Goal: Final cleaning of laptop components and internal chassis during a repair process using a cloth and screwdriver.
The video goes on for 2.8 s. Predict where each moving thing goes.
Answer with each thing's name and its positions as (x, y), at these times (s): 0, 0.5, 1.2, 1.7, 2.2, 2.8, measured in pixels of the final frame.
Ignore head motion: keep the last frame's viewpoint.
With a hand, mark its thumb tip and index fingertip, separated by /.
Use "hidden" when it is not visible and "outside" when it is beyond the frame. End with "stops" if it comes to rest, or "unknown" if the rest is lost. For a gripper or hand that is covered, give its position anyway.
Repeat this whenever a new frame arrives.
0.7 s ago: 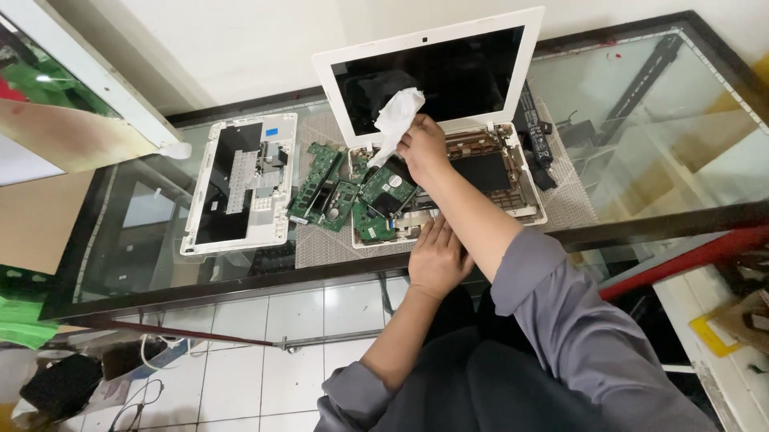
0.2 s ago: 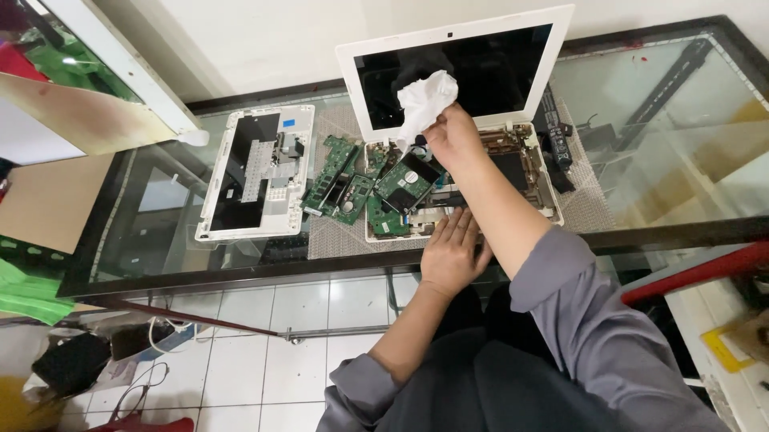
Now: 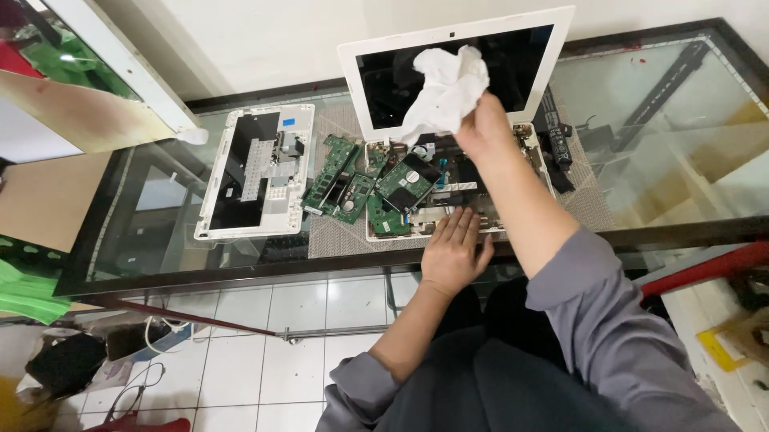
white cleaning cloth: (447, 88) (475, 166) (486, 163) (483, 220) (498, 224) (498, 224)
right hand: (466, 83)/(456, 69) (490, 170)/(477, 160) (494, 177)/(483, 166) (492, 221)/(482, 201) (500, 174)/(492, 163) (488, 174)/(474, 154)

